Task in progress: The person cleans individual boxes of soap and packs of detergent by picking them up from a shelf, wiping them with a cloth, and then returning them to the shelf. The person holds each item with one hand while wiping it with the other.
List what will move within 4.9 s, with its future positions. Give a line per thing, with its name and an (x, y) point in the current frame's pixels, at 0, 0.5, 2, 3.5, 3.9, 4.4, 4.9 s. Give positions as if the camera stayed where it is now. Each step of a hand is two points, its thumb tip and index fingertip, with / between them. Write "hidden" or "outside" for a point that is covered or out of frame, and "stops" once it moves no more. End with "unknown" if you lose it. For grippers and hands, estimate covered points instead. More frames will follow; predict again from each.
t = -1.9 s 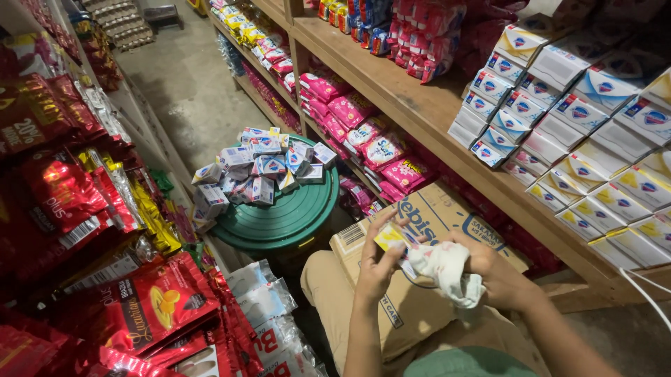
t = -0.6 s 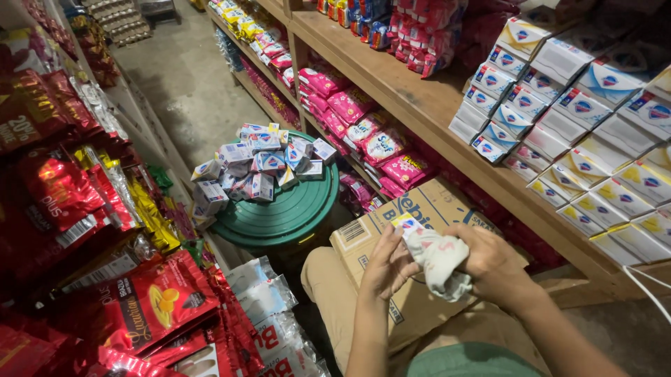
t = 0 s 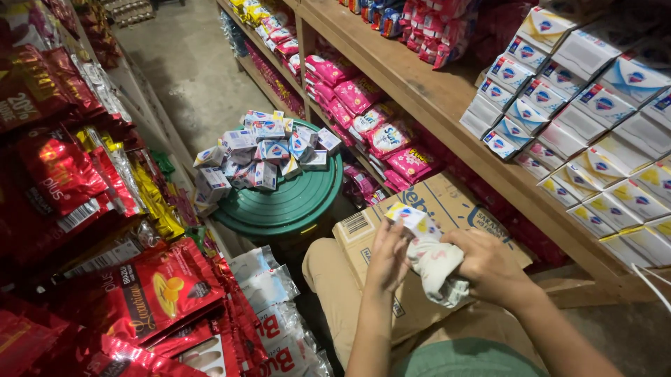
yellow and white soap box: (413, 221) (404, 236) outside hidden hidden hidden hidden
white wiping cloth: (439, 268) (466, 247) outside outside (427, 244) (396, 283) (396, 275)
left hand: (399, 222)/(404, 209) (387, 240)/(395, 207) (400, 233)/(402, 209) (395, 222)/(399, 208) (374, 219)/(375, 210) (379, 225)/(378, 222) (327, 159)/(313, 153)
right hand: (451, 275)/(444, 259) (450, 259)/(469, 235) outside outside (443, 255)/(437, 243) (398, 296)/(396, 278) (400, 281)/(397, 271)

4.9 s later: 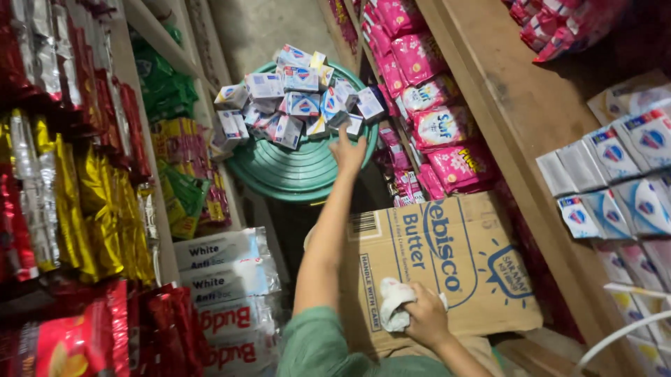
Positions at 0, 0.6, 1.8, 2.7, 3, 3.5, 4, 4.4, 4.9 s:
blue and white soap box: (333, 106) (334, 113) (395, 296) (381, 315) (376, 313) (376, 311) (373, 305) (369, 304) (363, 309)
white wiping cloth: (395, 304) (400, 300) (435, 289) (425, 314) (412, 312) (421, 309) (413, 305) stops
left hand: (362, 137)/(348, 126) (350, 123)/(338, 118) (391, 292)/(394, 275) (382, 292)/(402, 272) (382, 292)/(402, 268) (385, 300)/(400, 269) (379, 295)/(397, 263) (383, 299)/(396, 271) (375, 295)/(394, 268)
right hand: (398, 312)/(398, 301) (402, 309)/(403, 299) (437, 285)/(450, 274) (420, 316)/(424, 298) (411, 319)/(410, 297) (422, 322)/(424, 302) (410, 317)/(411, 298) (410, 322)/(407, 306) (410, 321)/(411, 305)

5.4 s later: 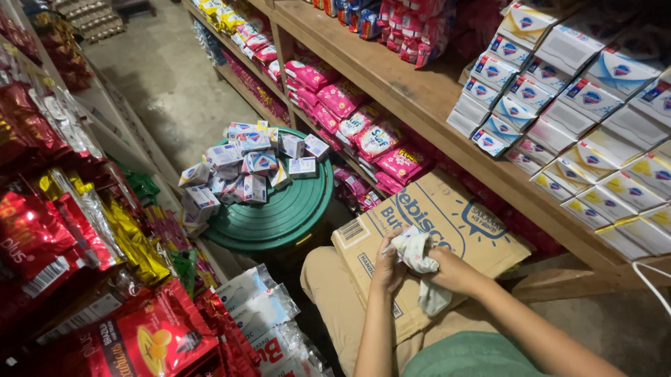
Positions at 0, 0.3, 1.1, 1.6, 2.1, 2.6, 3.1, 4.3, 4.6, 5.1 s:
white wiping cloth: (421, 262) (442, 250) (419, 273) (425, 268) (426, 267) (424, 268) (436, 257) (421, 250) (423, 264) (399, 260)
left hand: (392, 248)/(401, 229) (392, 249)/(401, 233) (383, 244)/(398, 233) (382, 243)/(397, 232) (380, 244)/(402, 228) (365, 238)/(398, 229) (394, 240)/(395, 218) (367, 236)/(400, 223) stops
right hand: (427, 273)/(416, 258) (441, 259)/(436, 245) (423, 278)/(419, 265) (424, 276)/(424, 261) (426, 273)/(418, 259) (431, 273)/(424, 258) (442, 270)/(433, 256) (427, 266)/(424, 254) (428, 276)/(420, 265) (404, 263)/(400, 236)

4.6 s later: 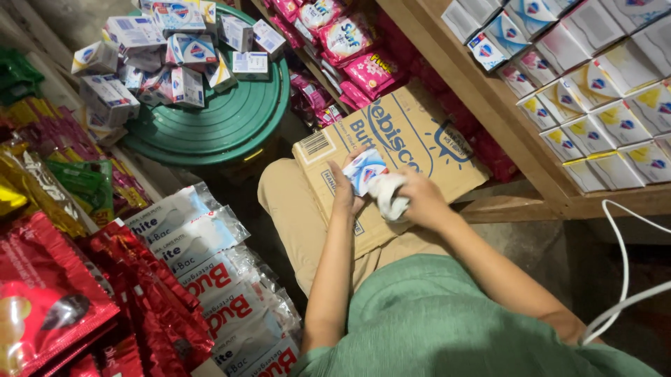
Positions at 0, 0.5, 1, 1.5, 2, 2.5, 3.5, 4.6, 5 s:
white wiping cloth: (390, 195) (366, 189) (365, 181) (366, 181) (367, 174) (369, 172) (394, 168) (390, 163) (382, 171)
left hand: (326, 161)/(365, 147) (330, 160)/(367, 148) (328, 159)/(365, 149) (325, 159)/(364, 149) (332, 159)/(367, 152) (330, 159)/(366, 150) (374, 175)/(369, 149) (384, 181)/(381, 166) (382, 181)/(380, 163)
right hand: (394, 208)/(387, 195) (371, 193)/(371, 163) (370, 182)/(373, 155) (375, 181)/(374, 157) (367, 190)/(374, 151) (374, 192)/(373, 161) (395, 173)/(389, 141) (387, 168)/(386, 145) (382, 172)/(379, 149)

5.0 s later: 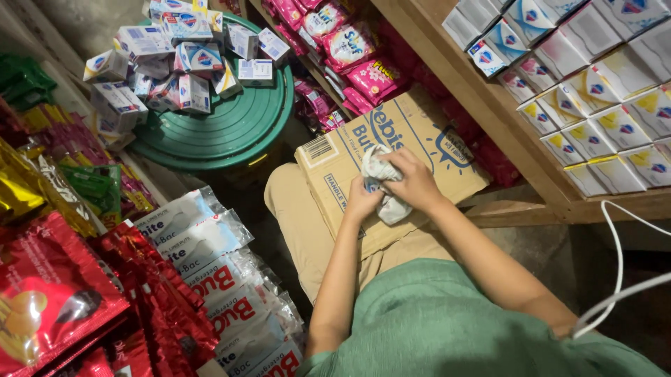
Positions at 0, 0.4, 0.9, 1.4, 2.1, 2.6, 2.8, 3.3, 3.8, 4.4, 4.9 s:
blue and white soap box: (372, 183) (380, 166) (386, 170) (383, 180) (387, 166) (378, 166) (374, 160) (381, 172) (378, 174) (389, 167) (377, 179)
white wiping cloth: (385, 178) (429, 158) (423, 151) (401, 168) (387, 181) (408, 173) (411, 173) (400, 157) (395, 157) (429, 152) (393, 171)
left hand: (385, 188)/(383, 171) (369, 170)/(378, 161) (396, 185)/(368, 153) (396, 189)/(368, 158) (399, 186)/(375, 164) (390, 180)/(365, 155) (385, 176)/(365, 154) (383, 185)/(377, 162) (381, 184)/(374, 162) (386, 184)/(375, 165) (381, 183)/(373, 167)
right hand: (384, 179)/(382, 157) (424, 149)/(435, 131) (417, 147)/(428, 128) (401, 178)/(397, 157) (394, 187)/(388, 166) (403, 168)/(412, 151) (406, 169)/(413, 152) (401, 166)/(397, 144) (392, 166)/(391, 144) (427, 151)/(431, 130) (394, 175)/(393, 152)

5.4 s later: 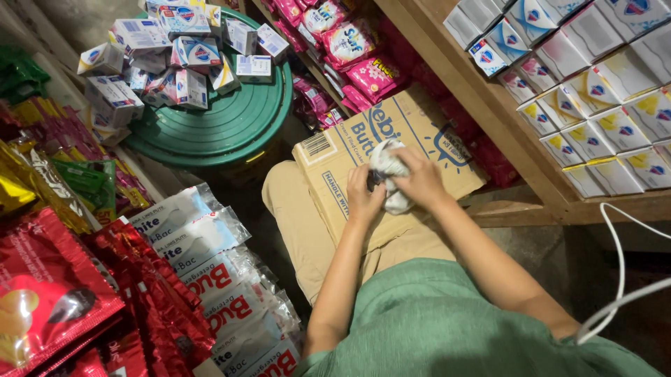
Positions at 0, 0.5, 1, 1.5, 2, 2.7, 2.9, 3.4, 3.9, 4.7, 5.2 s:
blue and white soap box: (375, 179) (378, 177) (376, 161) (377, 166) (378, 166) (386, 165) (382, 168) (374, 178) (375, 175) (386, 166) (383, 171)
white wiping cloth: (392, 170) (395, 168) (413, 156) (394, 153) (396, 153) (422, 148) (419, 149) (388, 170) (392, 171) (417, 152) (418, 162)
left hand: (379, 183)/(373, 166) (381, 182)/(375, 166) (377, 177)/(367, 157) (377, 180)/(370, 160) (379, 178)/(371, 158) (384, 182)/(377, 159) (387, 179)/(377, 158) (379, 182)/(372, 164) (381, 182)/(373, 163) (390, 182)/(376, 163) (392, 179)/(372, 162)
right hand: (391, 173)/(391, 152) (395, 170)/(397, 149) (412, 156)/(419, 137) (395, 160)/(393, 138) (396, 160)/(395, 138) (422, 148)/(430, 126) (418, 149)/(426, 128) (390, 176)/(388, 156) (396, 175)/(392, 157) (418, 159)/(421, 137) (416, 165)/(421, 142)

